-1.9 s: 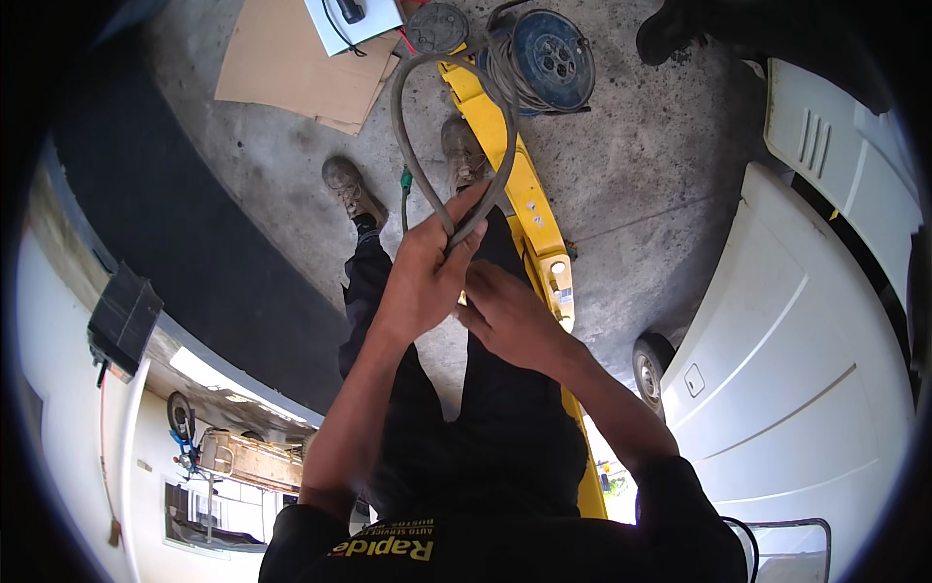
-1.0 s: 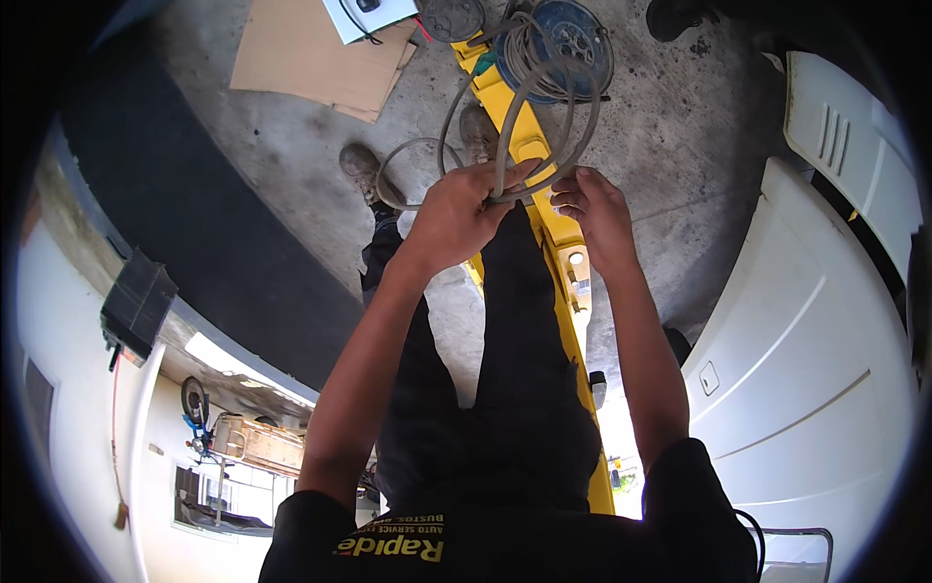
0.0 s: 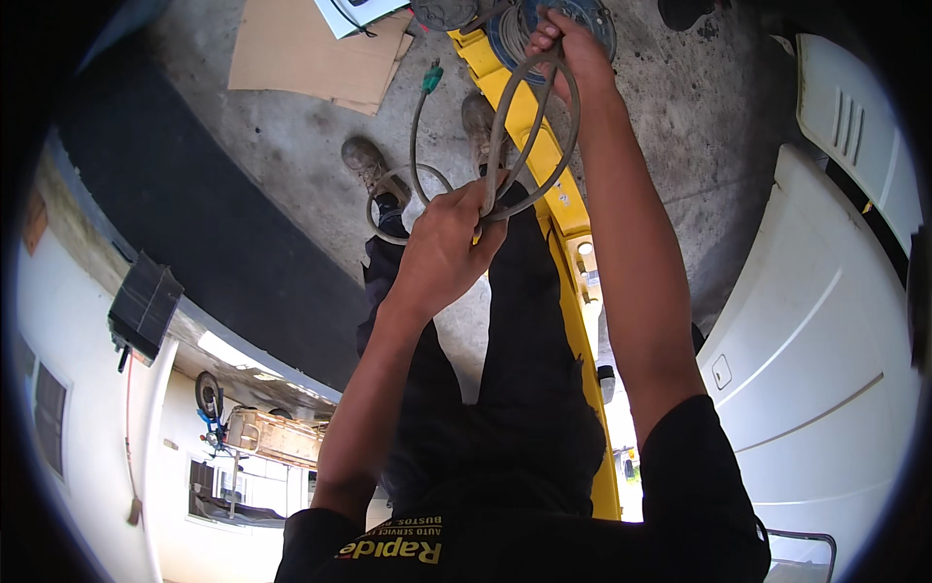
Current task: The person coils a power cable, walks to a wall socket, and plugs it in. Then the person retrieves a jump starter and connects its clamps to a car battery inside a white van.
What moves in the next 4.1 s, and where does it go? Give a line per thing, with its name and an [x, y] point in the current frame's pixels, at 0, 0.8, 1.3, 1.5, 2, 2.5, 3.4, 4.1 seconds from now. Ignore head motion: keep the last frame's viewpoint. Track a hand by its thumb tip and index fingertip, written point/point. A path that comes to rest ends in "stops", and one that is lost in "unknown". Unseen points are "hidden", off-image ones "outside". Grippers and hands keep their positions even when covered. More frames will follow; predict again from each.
grey power cable with green plug: [502, 160] [466, 230] [369, 239] [403, 236] [486, 367] [424, 259] [391, 119] [511, 302]
left hand: [498, 222]/[499, 182] [502, 294]/[479, 308] [334, 222]/[362, 244] [406, 203]/[425, 238] [481, 450]/[484, 419] [453, 327]/[448, 340] [434, 181]/[420, 160] [473, 362]/[519, 331]
right hand: [553, 9]/[534, 10] [669, 37]/[657, 27] [543, 270]/[530, 268] [449, 374]/[461, 359] [513, 123]/[538, 136] [660, 45]/[646, 37] [519, 167]/[514, 183] [605, 145]/[566, 159]

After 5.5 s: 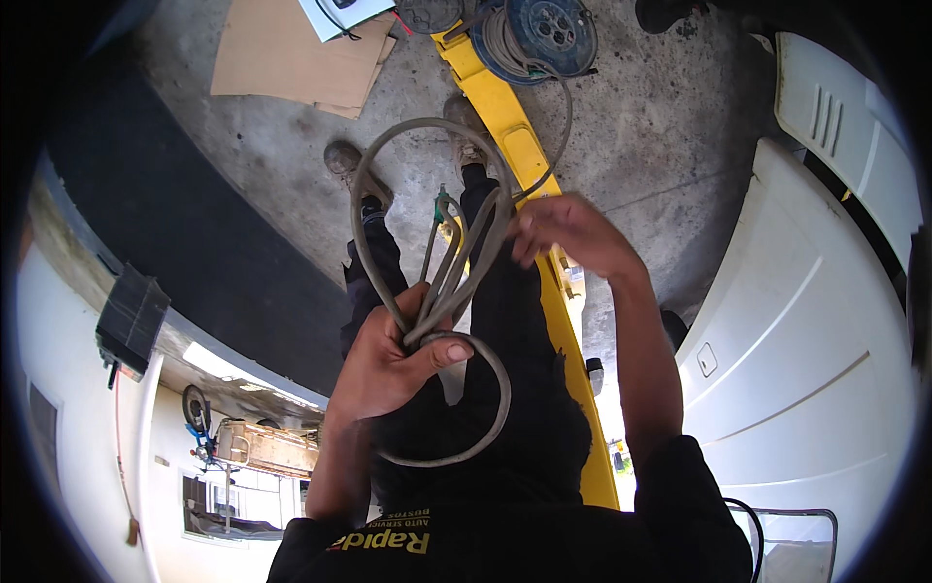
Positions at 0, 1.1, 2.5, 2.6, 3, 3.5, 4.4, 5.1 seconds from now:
grey power cable with green plug: [437, 277] [367, 210] [419, 278] [422, 275] [409, 237] [389, 229] [371, 270] [416, 226]
left hand: [472, 347]/[441, 336] [350, 213]/[353, 192] [428, 338]/[433, 329] [437, 334]/[440, 323] [426, 274]/[429, 269] [407, 275]/[394, 272] [393, 315]/[384, 302] [426, 296]/[417, 287]
right hand: [522, 225]/[515, 237] [424, 315]/[433, 297] [677, 86]/[663, 78] [677, 71]/[662, 62] outside [445, 348]/[433, 330] [634, 103]/[628, 101] outside

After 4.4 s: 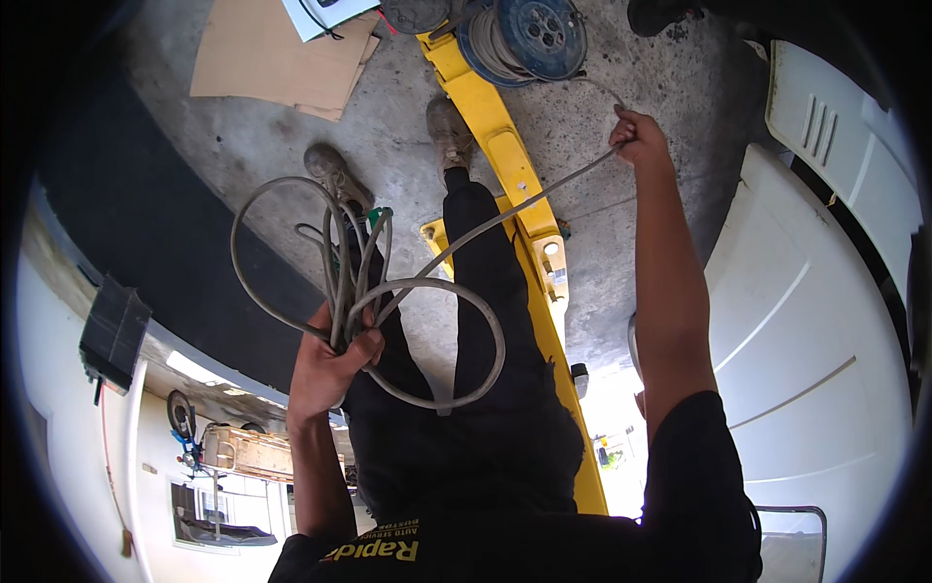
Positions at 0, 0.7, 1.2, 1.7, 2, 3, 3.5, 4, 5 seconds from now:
grey power cable with green plug: [352, 284] [398, 247] [360, 229] [398, 256] [458, 285] [376, 253] [435, 284] [364, 269] [376, 277]
left hand: [378, 334]/[368, 320] [410, 314]/[401, 305] [400, 271]/[379, 272] [444, 322]/[413, 312] [509, 371]/[482, 370] [425, 288]/[406, 281] [470, 367]/[444, 362] [411, 315]/[396, 314] [418, 355]/[394, 355]
right hand: [620, 104]/[613, 102] outside [502, 256]/[483, 248] [451, 417]/[455, 403] [528, 149]/[543, 155] [445, 375]/[453, 367] [547, 140]/[540, 146] [676, 10]/outside [602, 127]/[589, 125]

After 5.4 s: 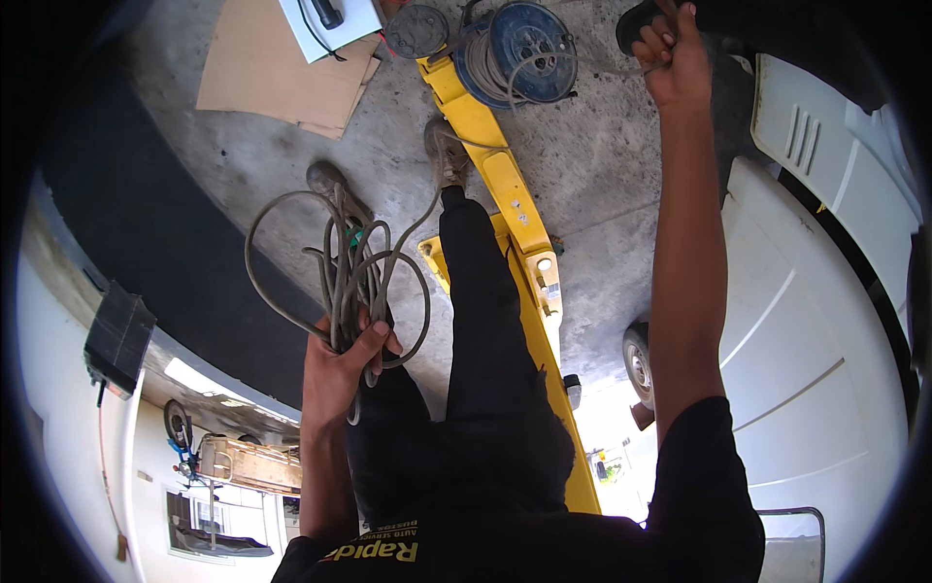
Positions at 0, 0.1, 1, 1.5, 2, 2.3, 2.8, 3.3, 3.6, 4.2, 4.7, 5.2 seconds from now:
grey power cable with green plug: [347, 284] [338, 283] [395, 296] [405, 268] [420, 284] [429, 306] [425, 275] [400, 308] [336, 368] [202, 515] outside outside
left hand: [382, 323]/[370, 325] [373, 312]/[368, 303] [438, 367]/[434, 351] [443, 330]/[434, 324] [467, 358]/[443, 351] [466, 387]/[452, 367] [474, 343]/[461, 338] [447, 373]/[438, 358] [379, 404]/[373, 401] [245, 568]/[241, 566] outside outside
right hand: [683, 15]/outside [673, 48]/[624, 30] [585, 142]/[569, 137] [647, 63]/[623, 65] [528, 269]/[526, 276] [567, 168]/[556, 172] [668, 25]/[645, 14] outside [616, 156]/[594, 144] [777, 273]/[767, 268] [846, 83]/[835, 61] unknown

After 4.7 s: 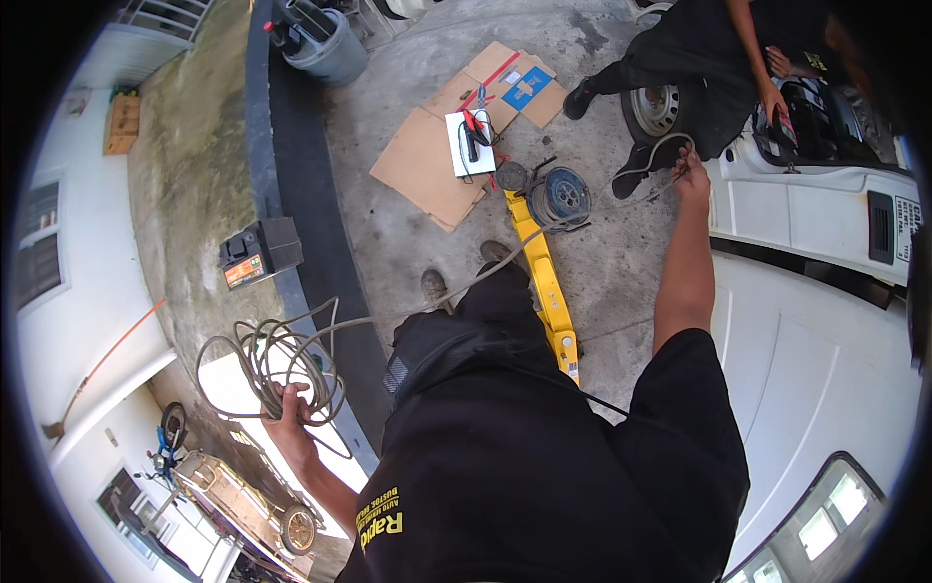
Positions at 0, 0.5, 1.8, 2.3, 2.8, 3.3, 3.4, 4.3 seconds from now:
grey power cable with green plug: [277, 367] [316, 329] [343, 335] [288, 303] [283, 356] [316, 362] [339, 307] [483, 230]
left hand: [286, 385]/[283, 389] [337, 353]/[328, 359] [312, 374]/[305, 375] [269, 318]/[265, 316] [258, 318]/[258, 310] [268, 311]/[267, 302] [297, 281]/[296, 271] [497, 248]/[482, 248]
right hand: [692, 151]/[686, 145] [674, 113]/[669, 109] [732, 161]/[720, 156] [686, 347]/[687, 353] [679, 409]/[674, 397] [709, 382]/[699, 372] [704, 343]/[697, 340] [565, 197]/[568, 207]

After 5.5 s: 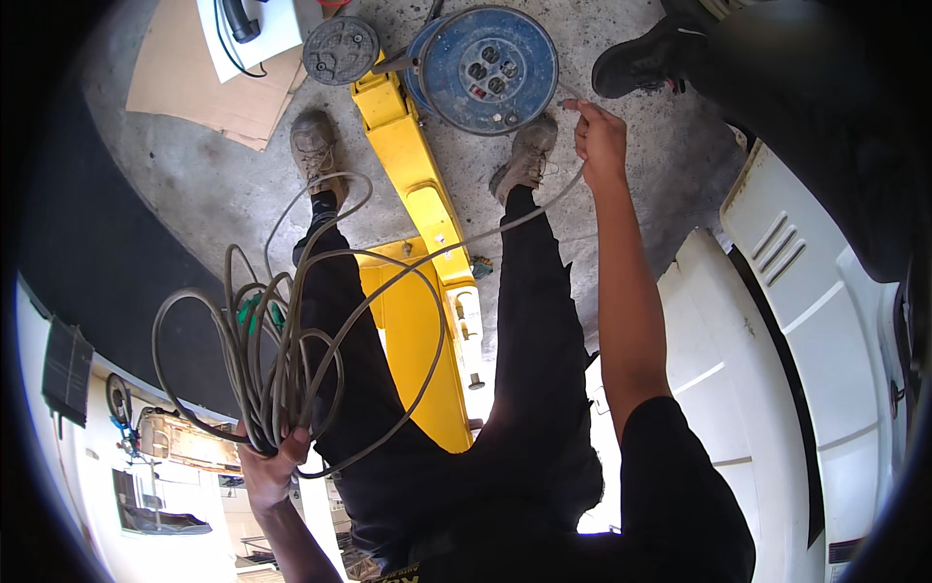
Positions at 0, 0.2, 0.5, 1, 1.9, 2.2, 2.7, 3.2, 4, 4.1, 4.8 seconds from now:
grey power cable with green plug: [269, 364] [296, 339] [312, 319] [265, 340] outside outside outside [221, 560] [282, 478] [280, 476] [249, 499]
left hand: [300, 431]/[276, 428] [337, 409]/[314, 410] [356, 390]/[340, 353] [291, 407]/[297, 396] [291, 576]/[297, 564] outside outside [209, 568]/[218, 561] [292, 476]/[313, 482] [292, 474]/[312, 480] [242, 513]/[260, 503]
right hand: [590, 108]/[573, 107] [600, 67]/[583, 66] [525, 35]/[502, 36] [569, 262]/[579, 265] unknown

